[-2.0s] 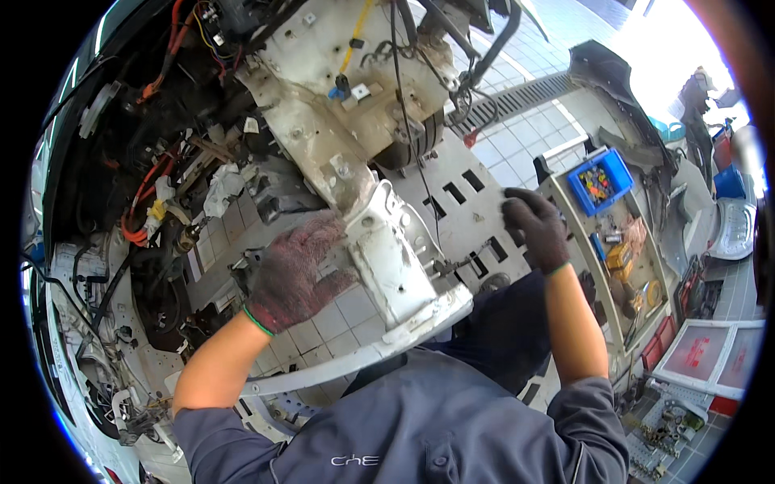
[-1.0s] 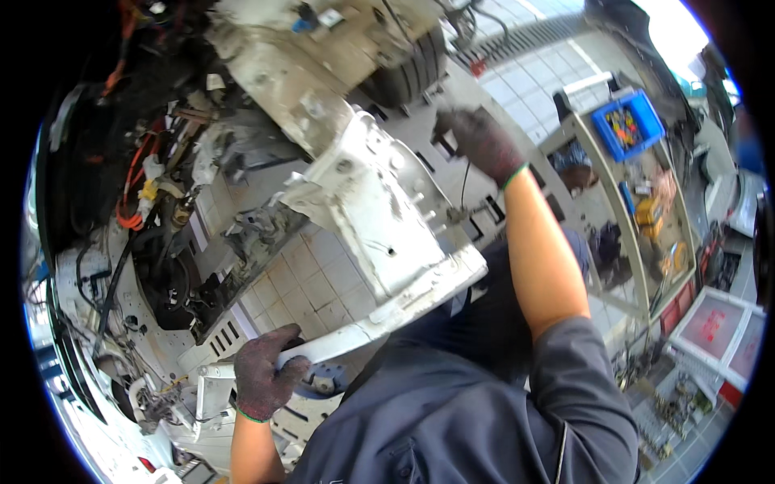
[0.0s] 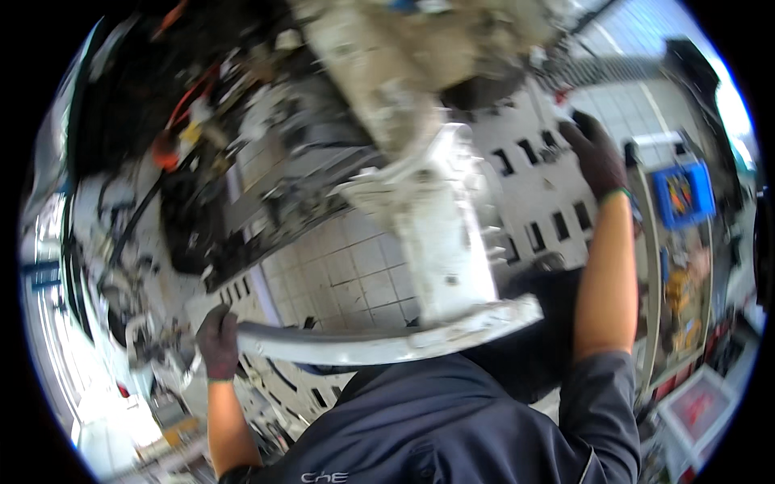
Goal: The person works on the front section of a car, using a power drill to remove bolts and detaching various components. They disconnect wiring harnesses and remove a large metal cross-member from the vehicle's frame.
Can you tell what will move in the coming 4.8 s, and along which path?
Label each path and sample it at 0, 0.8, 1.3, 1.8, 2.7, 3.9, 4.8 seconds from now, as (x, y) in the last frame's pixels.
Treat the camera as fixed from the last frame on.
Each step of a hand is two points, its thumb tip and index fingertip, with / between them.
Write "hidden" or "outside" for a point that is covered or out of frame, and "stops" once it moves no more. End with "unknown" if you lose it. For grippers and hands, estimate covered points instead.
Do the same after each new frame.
thin black wire with connector: (559, 127) (543, 43) stops
long dark metal brace bar: hidden (76, 261) (76, 261) (76, 261) (76, 261) (76, 261) (49, 233)
left hand: (229, 313)/(225, 306) (219, 313)/(205, 305) (207, 308)/(211, 303) (205, 306)/(208, 303) (208, 308)/(208, 305) (210, 306)/(211, 303) (94, 266)/(76, 260)
right hand: (562, 125)/(571, 117) (529, 253)/(532, 193) (467, 295)/(485, 235) (491, 282)/(495, 225) (476, 282)/(491, 232) (460, 288)/(475, 236) (461, 289)/(475, 236)

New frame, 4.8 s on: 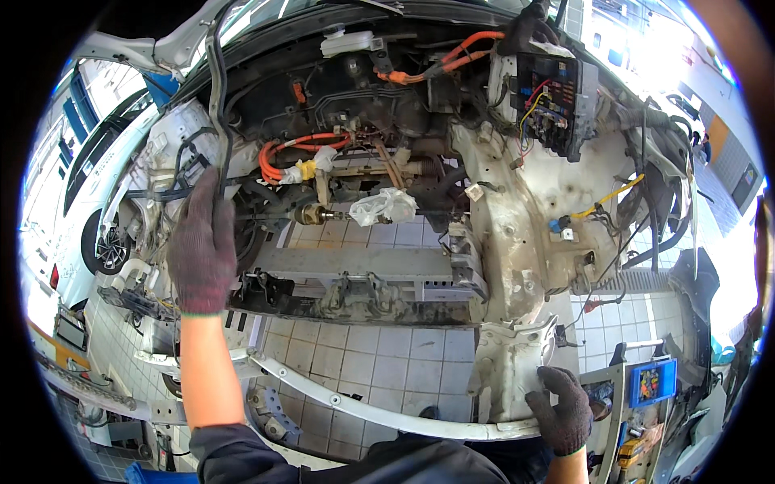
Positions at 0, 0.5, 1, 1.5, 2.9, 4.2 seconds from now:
long dark metal brace bar: (219, 115) (186, 78) (218, 124) stops
left hand: (225, 204)/(201, 173) (188, 133)/(177, 112) (235, 265)/(204, 236) (254, 311)/(252, 311) (260, 311)/(254, 308) (262, 310)/(255, 308)

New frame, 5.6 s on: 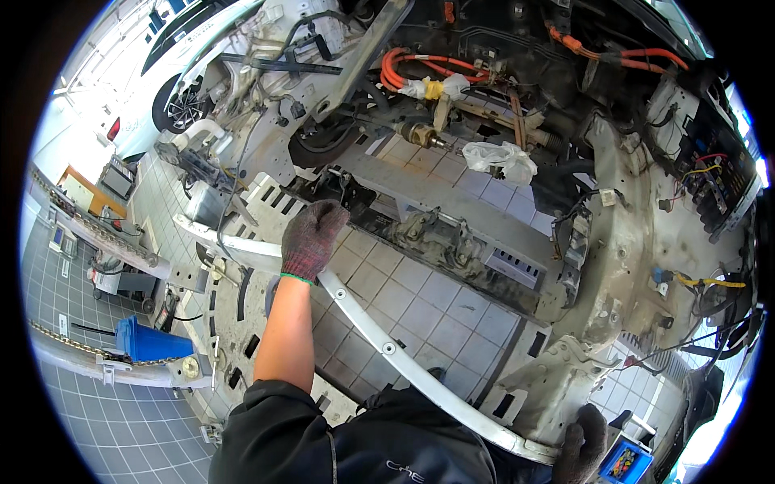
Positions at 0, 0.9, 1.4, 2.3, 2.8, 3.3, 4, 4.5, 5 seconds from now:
right hand: (571, 425)/(582, 411) (570, 427)/(585, 410) (571, 423)/(587, 406) (574, 421)/(586, 406) (578, 418)/(597, 398) (560, 417)/(585, 395) (565, 421)/(587, 388) stops

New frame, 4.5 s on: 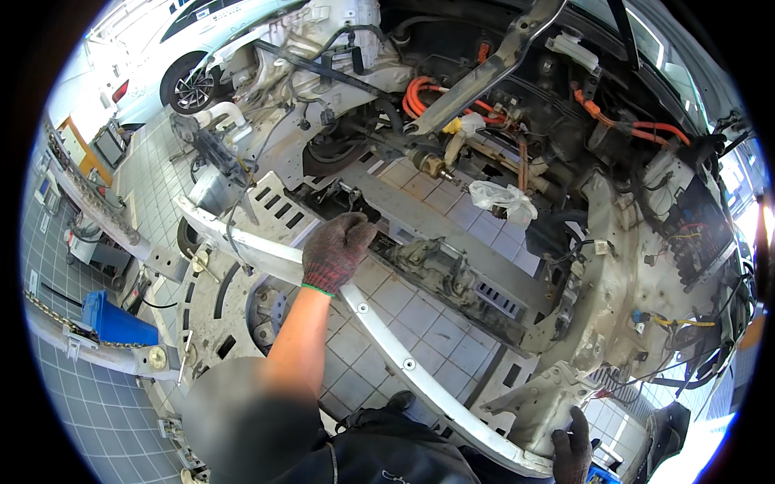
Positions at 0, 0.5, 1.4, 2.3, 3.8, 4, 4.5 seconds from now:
long black rubber hose: (327, 73) (327, 73) (327, 73) (321, 72) (301, 3) (314, 25) (297, 32)
left hand: (373, 229)/(361, 221) (372, 228)/(361, 223) (376, 263)/(367, 265) (308, 70)/(317, 63) (242, 19)/(236, 25) (250, 49)/(245, 45) (237, 56)/(232, 53)
right hand: (555, 435)/(571, 412) (557, 433)/(572, 411) (545, 438)/(574, 407) (597, 452)/(594, 454) (596, 456)/(589, 460) stops

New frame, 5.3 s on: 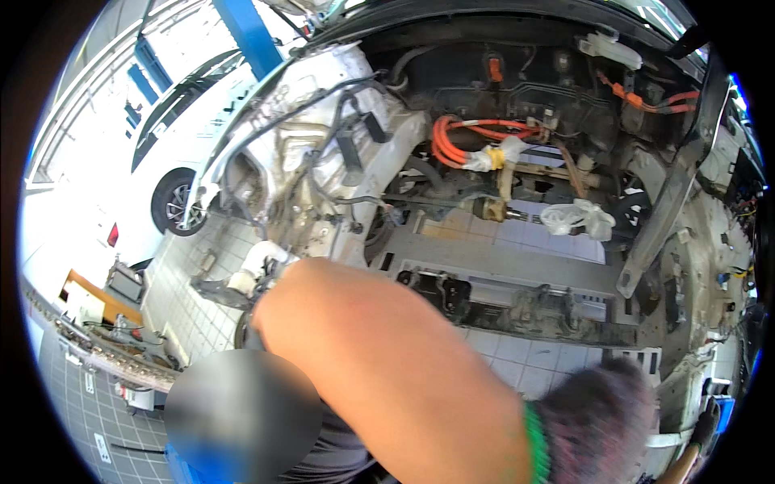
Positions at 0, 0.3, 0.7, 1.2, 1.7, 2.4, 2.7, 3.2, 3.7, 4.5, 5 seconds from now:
left hand: (537, 465)/(539, 443) outside/(557, 480) (485, 399)/(472, 381) (476, 401)/(464, 384) (469, 395)/(464, 367) (186, 322)/(182, 284) (181, 273)/(178, 248) (418, 372)/(419, 346) (450, 387)/(453, 370) (387, 366)/(376, 354) (331, 366)/(324, 356)

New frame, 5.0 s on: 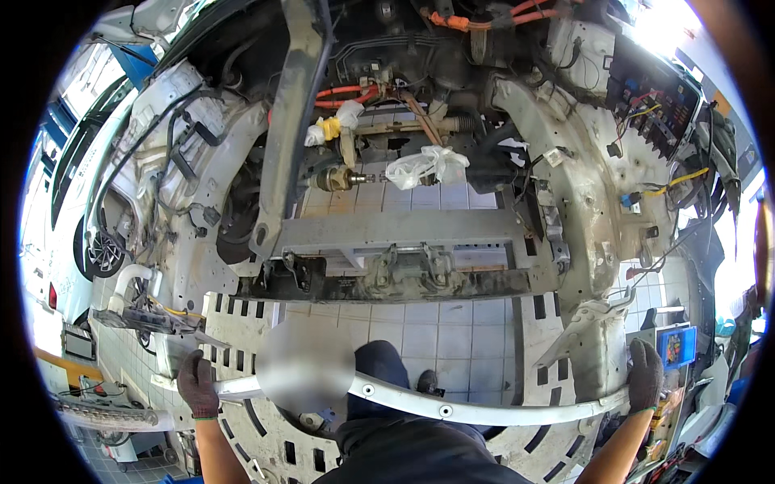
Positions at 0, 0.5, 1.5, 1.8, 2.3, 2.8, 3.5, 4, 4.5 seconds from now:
left hand: (202, 363)/(197, 354) (216, 358)/(211, 353) (210, 347)/(207, 345) (209, 346)/(207, 344) (212, 346)/(209, 344) (212, 345)/(209, 344) (212, 345)/(207, 344) (211, 346)/(206, 345) (217, 349)/(210, 346)
right hand: (638, 344)/(635, 345) (647, 334)/(641, 335) (622, 335)/(633, 321) (623, 335)/(635, 322) (630, 331)/(636, 318) (631, 331)/(637, 317) (632, 329)/(639, 318) stops

